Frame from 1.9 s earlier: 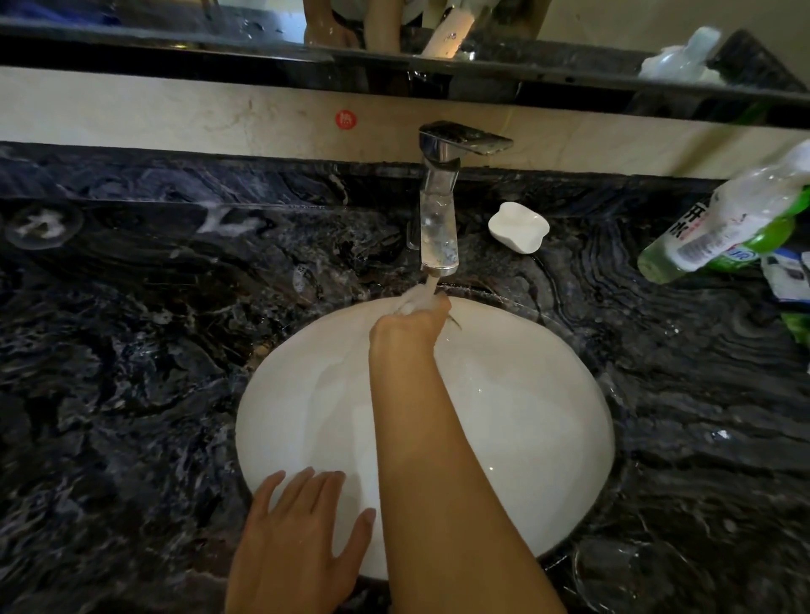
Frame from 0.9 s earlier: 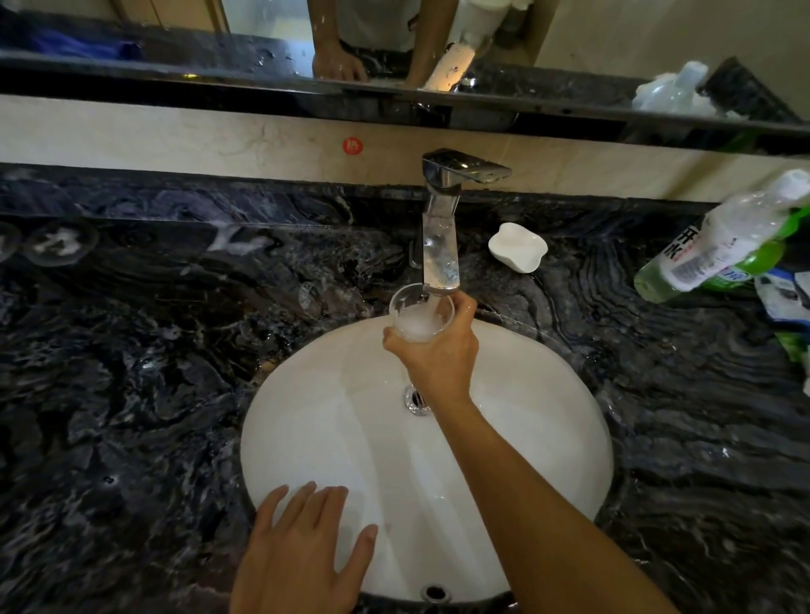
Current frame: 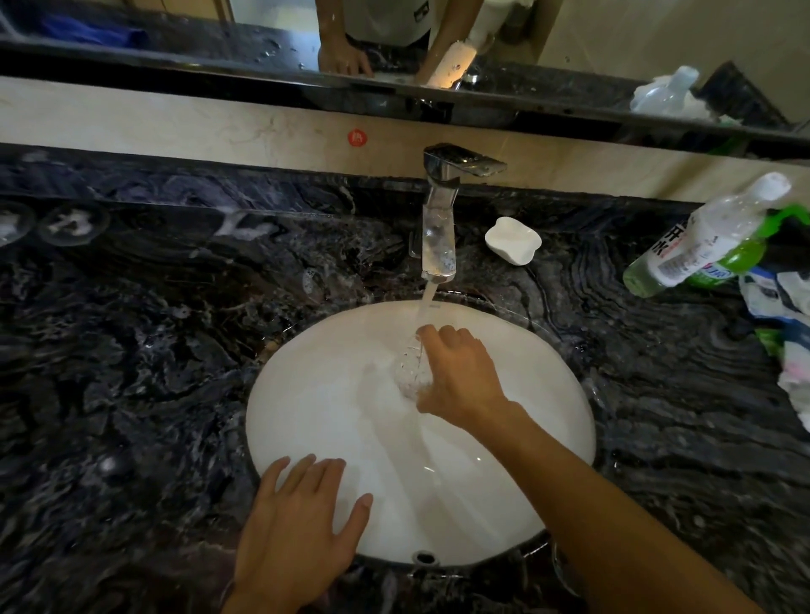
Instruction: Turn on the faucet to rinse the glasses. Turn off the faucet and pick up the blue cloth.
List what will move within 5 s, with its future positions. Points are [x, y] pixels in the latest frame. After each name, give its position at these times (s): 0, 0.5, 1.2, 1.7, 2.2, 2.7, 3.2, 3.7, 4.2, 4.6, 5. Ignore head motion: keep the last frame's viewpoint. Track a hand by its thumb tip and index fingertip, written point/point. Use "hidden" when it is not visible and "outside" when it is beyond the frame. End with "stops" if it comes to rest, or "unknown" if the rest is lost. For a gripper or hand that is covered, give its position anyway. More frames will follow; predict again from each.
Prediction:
clear drinking glass: [415, 370] [423, 404] [439, 473] outside outside stops
left hand: [360, 503]/[338, 481] [360, 501]/[338, 481] [360, 500]/[335, 475] [360, 502]/[341, 464] [361, 485]/[343, 445] [380, 325]/[356, 278] [383, 321]/[358, 273] [384, 328]/[359, 288] [383, 403]/[364, 358] [411, 600]/[385, 500] outside/[246, 592]
right hand: [420, 398]/[421, 337] [461, 401]/[440, 352] [398, 525]/[441, 433] outside/[396, 568] outside/[418, 549] [456, 253]/[484, 186] [458, 251]/[476, 195] [465, 279]/[478, 211] [484, 410]/[501, 345] [552, 572]/[577, 490] outside/[433, 520]

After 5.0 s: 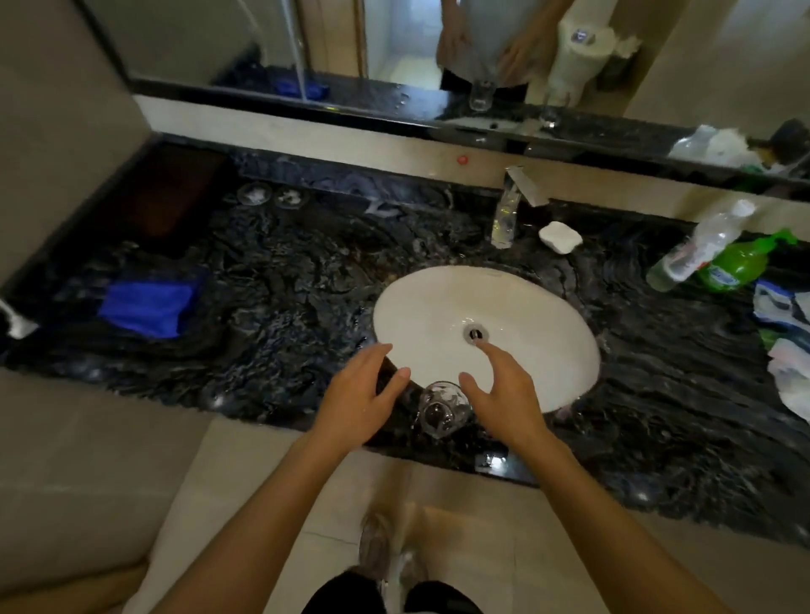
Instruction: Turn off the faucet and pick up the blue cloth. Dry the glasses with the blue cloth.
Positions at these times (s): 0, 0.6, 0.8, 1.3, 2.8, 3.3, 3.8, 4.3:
clear drinking glass: [442, 409] [442, 409] [442, 409] [442, 409] [442, 409] [442, 409] [441, 400] [452, 331]
blue cloth: [148, 308] [148, 308] [148, 308] [148, 308] [446, 370] [520, 405] [508, 394] [473, 348]
left hand: [407, 370]/[391, 347] [201, 382]/[176, 357] [142, 353]/[124, 328] [129, 300]/[129, 275] [427, 323]/[444, 310] [459, 392]/[448, 343] [460, 429]/[447, 381] [466, 306]/[469, 314]
right hand: [462, 374]/[479, 341] [281, 368]/[294, 327] [205, 337]/[231, 300] [164, 292]/[192, 274] [482, 343]/[462, 325] [538, 374]/[521, 363] [516, 378]/[510, 366] [482, 321]/[482, 318]

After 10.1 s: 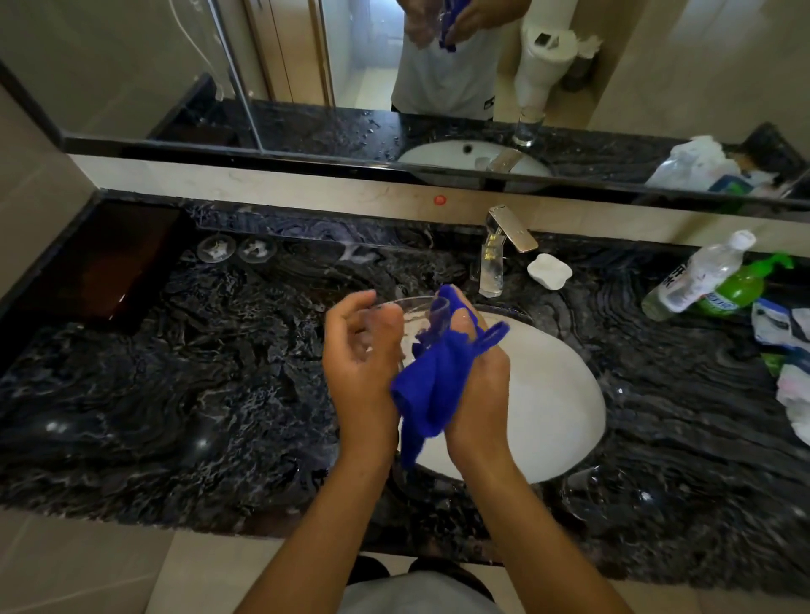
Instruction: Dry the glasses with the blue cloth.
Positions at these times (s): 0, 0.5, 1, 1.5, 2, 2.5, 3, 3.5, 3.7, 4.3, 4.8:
clear drinking glass: [408, 332] [389, 350] [364, 342] [381, 356] [360, 365] [363, 352] [348, 356] [354, 367] [359, 374] [374, 383] [371, 381]
blue cloth: [438, 373] [442, 369] [393, 384] [497, 355] [385, 390] [392, 357] [389, 333] [390, 344] [397, 345] [415, 383] [389, 391]
left hand: [389, 294]/[385, 294] [389, 322]/[398, 303] [399, 325]/[388, 309] [426, 375]/[384, 315] [380, 347]/[368, 319] [405, 361]/[359, 307] [373, 346]/[351, 308] [382, 360]/[354, 321] [394, 371]/[368, 328] [396, 444]/[377, 340] [351, 347]/[372, 369]
right hand: [458, 305]/[433, 297] [441, 317]/[413, 320] [414, 311]/[406, 284] [496, 337]/[479, 319] [358, 376]/[378, 340] [385, 365]/[396, 320] [351, 416]/[341, 364] [363, 436]/[355, 381] [371, 398]/[354, 381] [414, 442]/[381, 416] [341, 433]/[347, 396]

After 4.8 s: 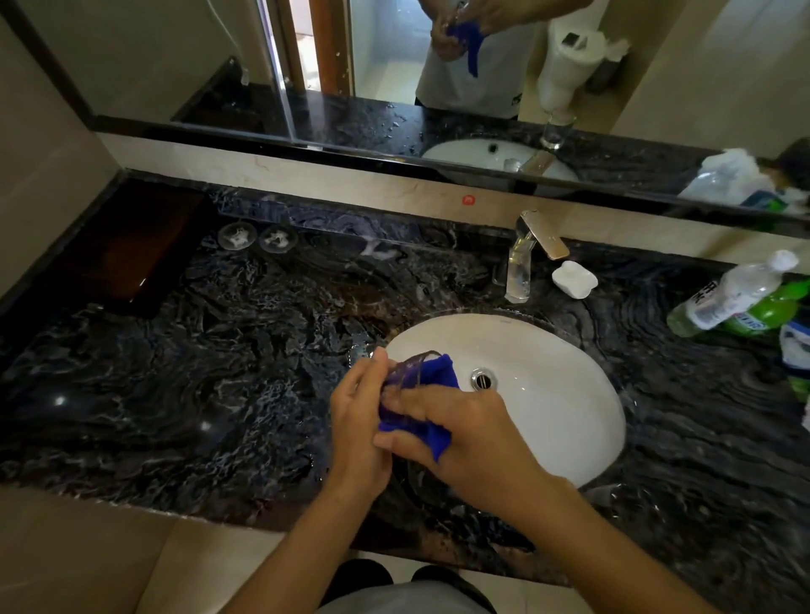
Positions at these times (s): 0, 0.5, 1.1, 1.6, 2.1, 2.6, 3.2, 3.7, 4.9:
clear drinking glass: [405, 386] [390, 392] [369, 376] [317, 390] [325, 358] [355, 344] [337, 330] [320, 339] [311, 334]
blue cloth: [427, 399] [397, 406] [375, 387] [327, 421] [325, 371] [370, 367] [350, 352] [336, 364] [313, 357]
left hand: [387, 350]/[405, 374] [367, 345]/[382, 371] [362, 331]/[378, 354] [309, 354]/[328, 361] [314, 326]/[319, 354] [348, 316]/[360, 324] [335, 311]/[346, 313] [322, 315]/[331, 319] [311, 311]/[318, 318]
right hand: [378, 439]/[381, 401] [364, 444]/[359, 387] [346, 417]/[353, 367] [325, 360]/[314, 379] [290, 374]/[310, 360] [354, 321]/[352, 347] [341, 302]/[337, 331] [341, 303]/[324, 338] [316, 304]/[308, 335]

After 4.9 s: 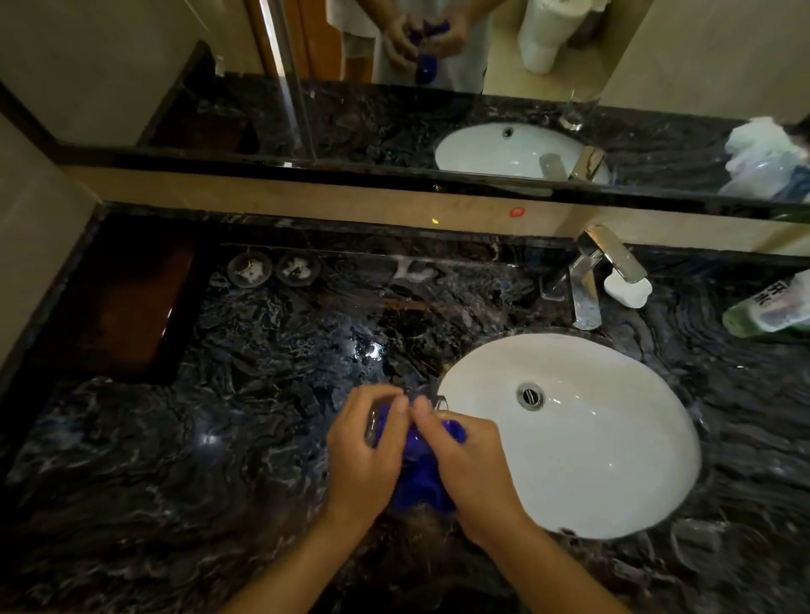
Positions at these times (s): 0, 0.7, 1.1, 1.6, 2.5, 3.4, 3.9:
clear drinking glass: [405, 428] [399, 438] [407, 410] [423, 415] [439, 434] [461, 416] [471, 432]
blue cloth: [420, 466] [422, 468] [416, 426] [446, 448] [458, 473] [487, 430] [496, 464]
left hand: [402, 401]/[405, 403] [402, 416]/[401, 414] [385, 373]/[405, 389] [421, 391]/[424, 385] [433, 413]/[436, 415] [437, 378]/[464, 401] [456, 403]/[465, 410]
right hand: [416, 400]/[400, 429] [417, 389]/[393, 425] [376, 438]/[382, 406] [423, 396]/[415, 415] [446, 401]/[431, 441] [441, 451]/[438, 431] [468, 445]/[460, 446]

